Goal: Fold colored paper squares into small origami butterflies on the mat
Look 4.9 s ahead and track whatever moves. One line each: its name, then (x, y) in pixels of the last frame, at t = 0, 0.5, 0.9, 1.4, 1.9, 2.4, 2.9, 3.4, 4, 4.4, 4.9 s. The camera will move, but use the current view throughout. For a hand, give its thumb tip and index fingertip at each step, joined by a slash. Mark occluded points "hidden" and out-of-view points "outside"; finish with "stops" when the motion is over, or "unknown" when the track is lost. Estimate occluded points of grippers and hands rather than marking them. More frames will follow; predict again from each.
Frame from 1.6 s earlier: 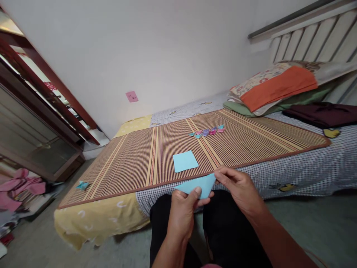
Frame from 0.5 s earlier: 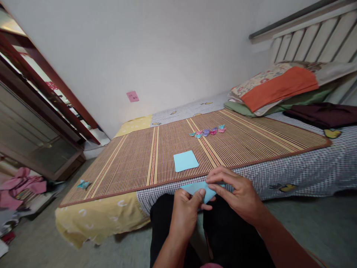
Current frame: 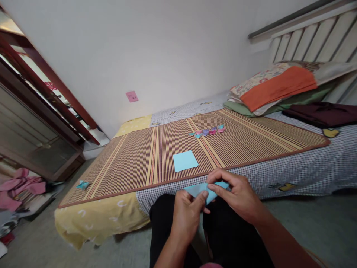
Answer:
folded light blue paper: (205, 191) (206, 192) (208, 193) (207, 193) (200, 186) (198, 189) (200, 190) (200, 191) (190, 181) (187, 179) (195, 183)
left hand: (210, 188)/(215, 196) (210, 188)/(216, 197) (208, 189)/(209, 204) (216, 193)/(214, 202) (202, 187)/(204, 195) (201, 187)/(205, 194) (203, 189)/(206, 199) (203, 189)/(206, 197) (195, 180)/(195, 184) (191, 178)/(190, 178) (199, 181)/(201, 181)
right hand: (210, 184)/(209, 185) (209, 184)/(211, 190) (209, 185)/(209, 190) (208, 188)/(210, 194) (208, 182)/(213, 183) (209, 184)/(217, 187) (204, 194)/(212, 192) (213, 184)/(221, 188) (190, 193)/(194, 200) (192, 199)/(201, 206) (209, 175)/(203, 173)

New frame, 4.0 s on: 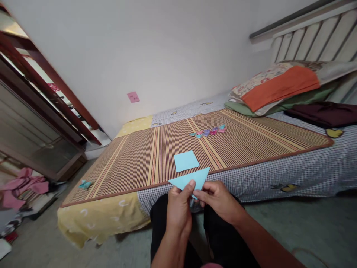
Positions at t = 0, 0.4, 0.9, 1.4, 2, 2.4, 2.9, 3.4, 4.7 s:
folded light blue paper: (191, 181) (188, 179) (196, 183) (182, 160) (180, 145) (178, 148) (177, 149) (180, 143) (175, 149)
left hand: (196, 180)/(196, 184) (192, 178)/(191, 178) (200, 181)/(201, 181) (191, 160)/(189, 168) (180, 141)/(179, 145) (175, 141)/(176, 146) (171, 140)/(174, 144) (180, 144)/(181, 148) (173, 142)/(173, 147)
right hand: (191, 193)/(195, 200) (193, 199)/(201, 206) (210, 175)/(204, 173) (187, 159)/(190, 162) (181, 143)/(185, 147) (180, 146)/(183, 149) (179, 148)/(184, 150) (180, 140)/(184, 145) (175, 149)/(181, 151)

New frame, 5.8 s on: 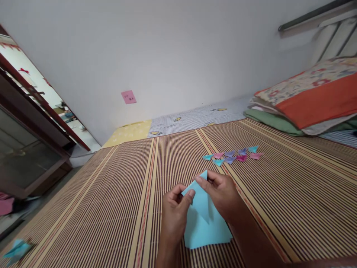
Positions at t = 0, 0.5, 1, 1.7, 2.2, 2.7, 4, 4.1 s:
folded light blue paper: (200, 194) (185, 193) (182, 193) (184, 195) (189, 196) (190, 196) (185, 194) (184, 194)
left hand: (194, 190)/(191, 198) (181, 182)/(182, 184) (177, 181)/(179, 185) (179, 182)/(181, 185) (185, 183)/(190, 180) (185, 183)/(189, 183) (182, 181)/(188, 180) (182, 181)/(187, 180)
right hand: (196, 178)/(199, 188) (198, 176)/(198, 181) (186, 196)/(191, 199) (187, 190)/(191, 192) (190, 184)/(192, 177) (190, 184)/(192, 178) (188, 197)/(187, 184) (188, 199)/(187, 185)

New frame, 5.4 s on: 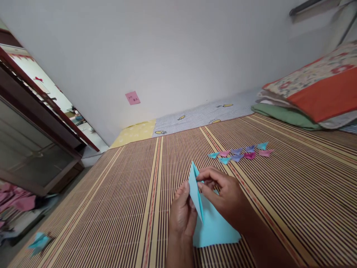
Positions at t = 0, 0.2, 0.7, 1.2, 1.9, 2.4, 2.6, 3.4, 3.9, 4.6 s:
folded light blue paper: (195, 191) (195, 191) (196, 186) (196, 179) (193, 188) (192, 196) (192, 195) (193, 191) stops
left hand: (190, 182)/(193, 181) (190, 181)/(189, 180) (185, 184)/(186, 192) (193, 184)/(188, 180) (189, 183)/(187, 175) (187, 185)/(184, 180) (187, 185)/(184, 180) (189, 187)/(187, 194) stops
right hand: (201, 183)/(198, 183) (198, 185)/(194, 184) (200, 179)/(196, 176) (198, 181)/(193, 178) (197, 186)/(191, 181) (195, 200)/(188, 189) (195, 200)/(189, 190) (196, 200)/(189, 190) (195, 200)/(189, 190) (198, 197)/(191, 191)

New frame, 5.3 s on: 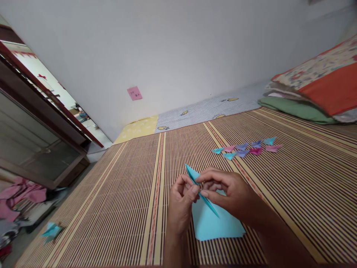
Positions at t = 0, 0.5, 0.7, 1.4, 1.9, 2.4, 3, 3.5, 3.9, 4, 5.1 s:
folded light blue paper: (199, 188) (199, 188) (199, 187) (200, 187) (196, 179) (206, 178) (202, 180) (215, 189) (213, 187) (212, 184) (197, 193)
left hand: (197, 186)/(193, 187) (196, 184)/(193, 187) (196, 184)/(193, 187) (196, 185)/(193, 188) (200, 183)/(192, 189) (193, 185)/(189, 173) (189, 179)/(194, 185) (200, 183)/(203, 188) (203, 183)/(207, 189) (204, 182)/(206, 178) (200, 186)/(200, 186)
right hand: (204, 192)/(196, 185) (203, 191)/(197, 186) (203, 191)/(197, 186) (203, 192)/(197, 184) (207, 185)/(204, 190) (211, 181)/(217, 181) (206, 181)/(214, 169) (203, 185)/(202, 181) (207, 178)/(203, 176) (208, 173)/(204, 173) (200, 183)/(192, 179)

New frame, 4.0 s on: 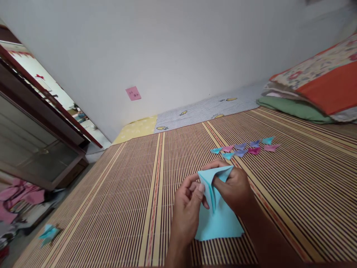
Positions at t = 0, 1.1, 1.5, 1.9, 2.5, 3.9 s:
folded light blue paper: (211, 184) (195, 194) (190, 194) (188, 195) (190, 187) (194, 184)
left hand: (202, 182)/(204, 178) (198, 186)/(198, 186) (192, 185)/(188, 179) (190, 181)/(191, 183) (182, 186)/(186, 165) (197, 183)/(200, 185)
right hand: (207, 173)/(203, 173) (198, 183)/(191, 179) (198, 182)/(189, 181) (197, 184)/(188, 184) (205, 180)/(189, 175) (202, 175)/(197, 177)

